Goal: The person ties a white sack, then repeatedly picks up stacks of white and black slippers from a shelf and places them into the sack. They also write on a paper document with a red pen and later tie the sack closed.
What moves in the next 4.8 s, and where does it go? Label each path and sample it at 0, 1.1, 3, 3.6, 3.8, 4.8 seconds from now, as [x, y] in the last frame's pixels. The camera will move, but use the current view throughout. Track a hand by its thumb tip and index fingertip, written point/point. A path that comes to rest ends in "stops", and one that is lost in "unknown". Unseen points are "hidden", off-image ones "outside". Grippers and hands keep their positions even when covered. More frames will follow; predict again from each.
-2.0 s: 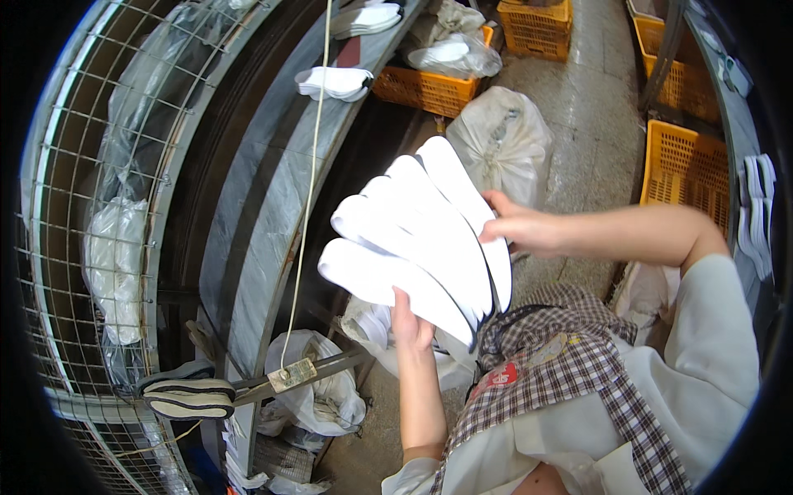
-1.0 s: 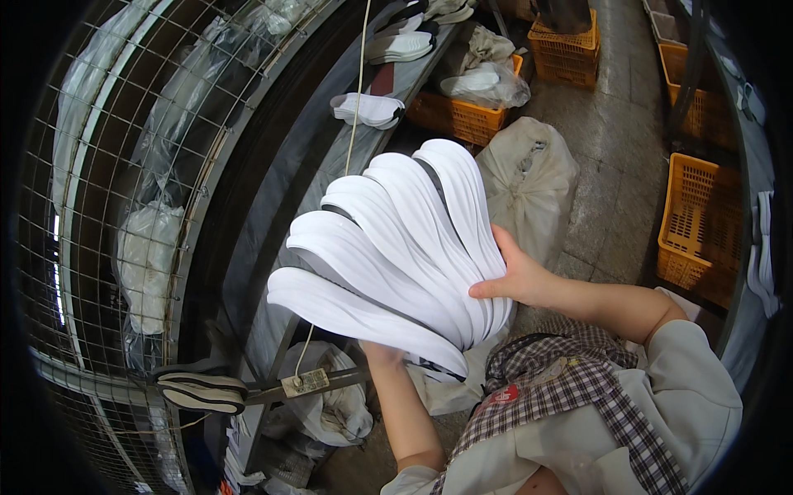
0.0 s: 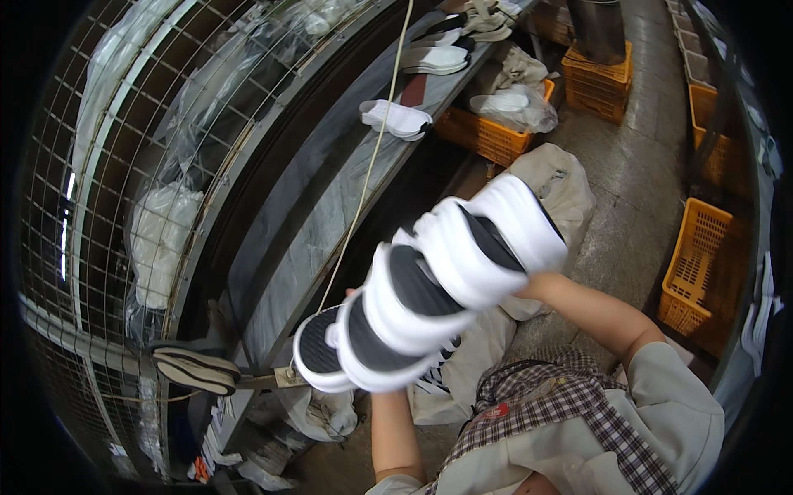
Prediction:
stack of white and black slipper soles: [428, 282] [398, 346] [638, 169] [623, 82] [621, 42] [592, 8]
left hand: [367, 322]/[369, 298] [370, 344]/[373, 332] [611, 120]/[615, 133] [596, 66]/[590, 69] [604, 35]/[599, 38] [577, 4]/[572, 1]
right hand: [481, 286]/[475, 237] [453, 331]/[434, 310] [615, 158]/[615, 183] [637, 69]/[629, 81] [633, 38]/[624, 48] [662, 72]/[661, 75]

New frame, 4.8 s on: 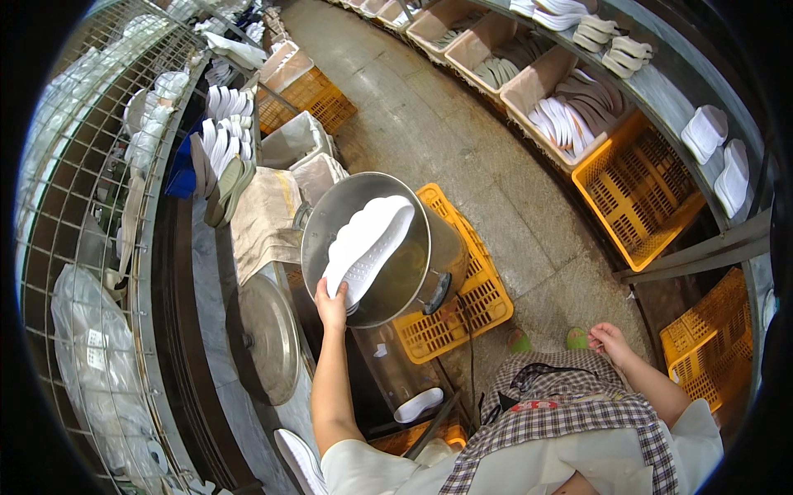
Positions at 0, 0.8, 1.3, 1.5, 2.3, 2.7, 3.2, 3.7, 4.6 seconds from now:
stack of white and black slipper soles: [368, 247] [373, 243] [371, 242] [371, 238] [340, 235] [319, 241] [286, 279] outside hidden
left hand: [344, 283]/[328, 276] [363, 297]/[348, 279] [341, 273]/[328, 265] [337, 266]/[324, 261] [329, 274]/[319, 262] [333, 297]/[320, 282] [352, 339]/[339, 324] outside unknown
right hand: [593, 329]/[592, 333] [584, 332]/[586, 335] [536, 306]/[536, 295] [450, 286]/[440, 261] [351, 263]/[330, 245] [348, 264]/[326, 258] [357, 288]/[333, 287] [463, 466]/[449, 480] unknown

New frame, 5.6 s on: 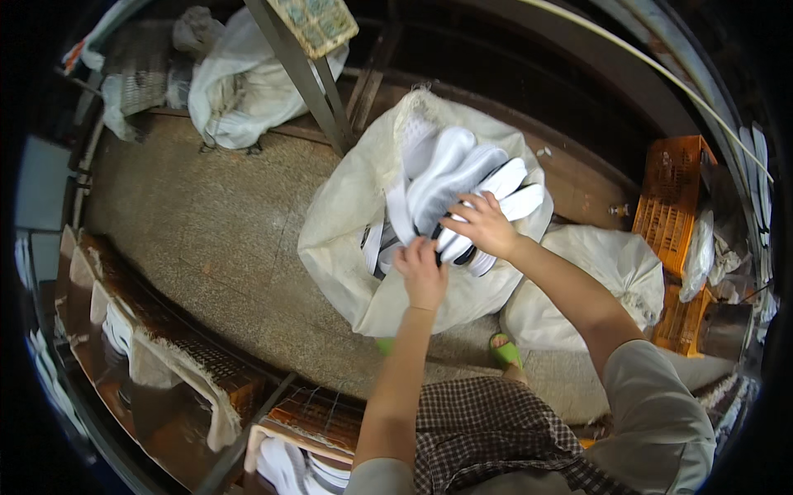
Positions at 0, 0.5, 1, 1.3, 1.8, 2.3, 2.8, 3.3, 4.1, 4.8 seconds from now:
stack of white and black slipper soles: [461, 192] [436, 197] [437, 190] stops
left hand: [445, 265]/[436, 245] [395, 273]/[384, 253] [331, 367]/[325, 362] [257, 375]/[254, 367] [151, 309]/[158, 308] [103, 251]/[107, 252] [62, 117]/[61, 114] [88, 52]/[87, 56] unknown
right hand: [473, 232]/[449, 223] [465, 255]/[436, 224] [465, 271]/[446, 221] [337, 372]/[342, 362] [125, 313]/[135, 312] [79, 133]/[81, 129] [71, 104]/[74, 98] [72, 72]/[74, 70] unknown

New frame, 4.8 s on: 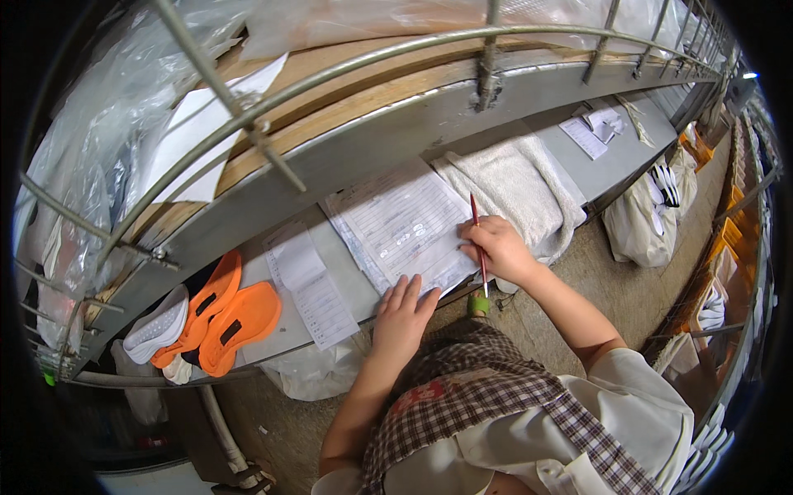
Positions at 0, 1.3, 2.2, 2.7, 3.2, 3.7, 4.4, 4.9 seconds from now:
red pen: [478, 241] [506, 217] [500, 194] [481, 184] [475, 183] [469, 182] [471, 183] [465, 174]
left hand: [424, 310]/[434, 290] [464, 301]/[463, 260] [466, 289]/[470, 260] [463, 288]/[477, 262] stops
right hand: [466, 249]/[466, 235] [509, 222]/[497, 216] [464, 181]/[465, 188] [452, 172]/[456, 195] [438, 188]/[450, 189] [438, 177]/[450, 189] [440, 177]/[452, 191] [436, 166]/[444, 183]

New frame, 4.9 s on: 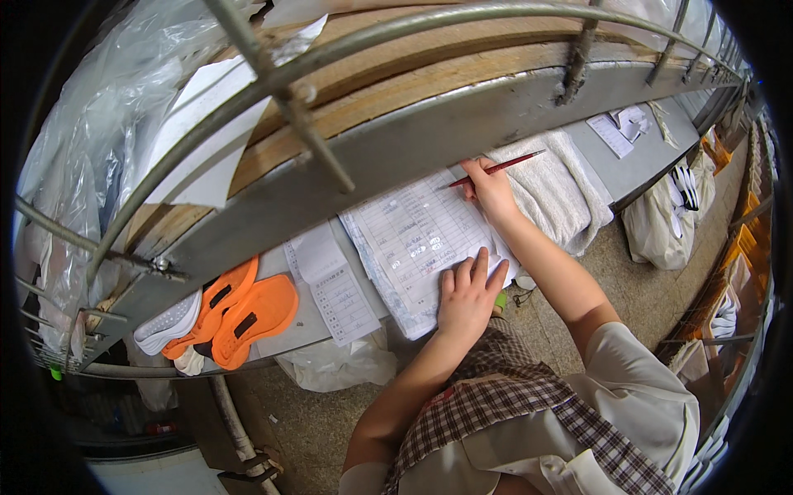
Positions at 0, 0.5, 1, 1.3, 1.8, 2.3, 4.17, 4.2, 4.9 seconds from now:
red pen: [493, 168] [453, 178] hidden hidden hidden hidden hidden hidden hidden
right hand: [464, 159]/[471, 177] [445, 135]/[450, 157] [433, 140]/[437, 155] [433, 139]/[435, 156] [433, 143]/[440, 158] [436, 143]/[438, 157] [426, 146]/[427, 145] [427, 146]/[429, 144] [437, 160]/[447, 161]

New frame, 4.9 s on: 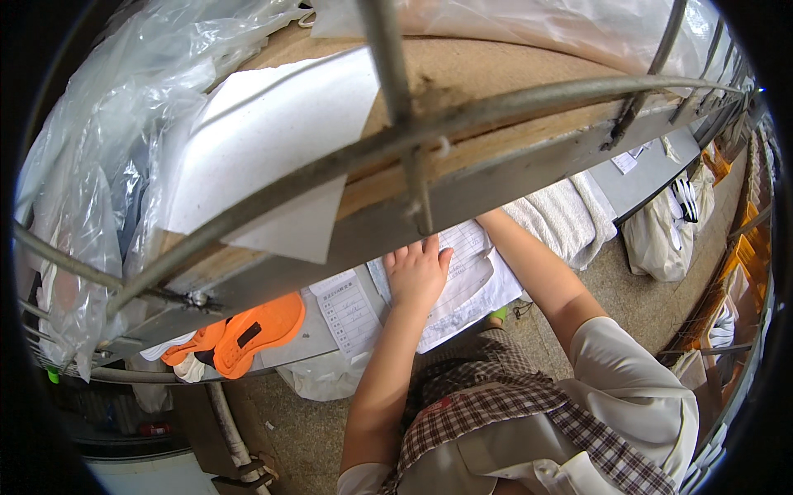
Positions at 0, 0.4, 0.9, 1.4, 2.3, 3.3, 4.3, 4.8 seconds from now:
red pen: hidden hidden hidden hidden [499, 294] [423, 310] [430, 305] [431, 307]
left hand: [447, 252]/[432, 229] [448, 252]/[431, 230] [448, 251]/[432, 229] [456, 253]/[433, 226] [346, 307]/[344, 304] [307, 293]/[298, 285] [320, 291]/[295, 262] [368, 332]/[351, 316]
right hand: [445, 174]/[456, 174] [442, 177]/[452, 173] [440, 182]/[450, 175] [453, 168]/[457, 169] [473, 301]/[465, 281] [396, 310]/[399, 296] [398, 308]/[394, 293] [405, 323]/[382, 285]

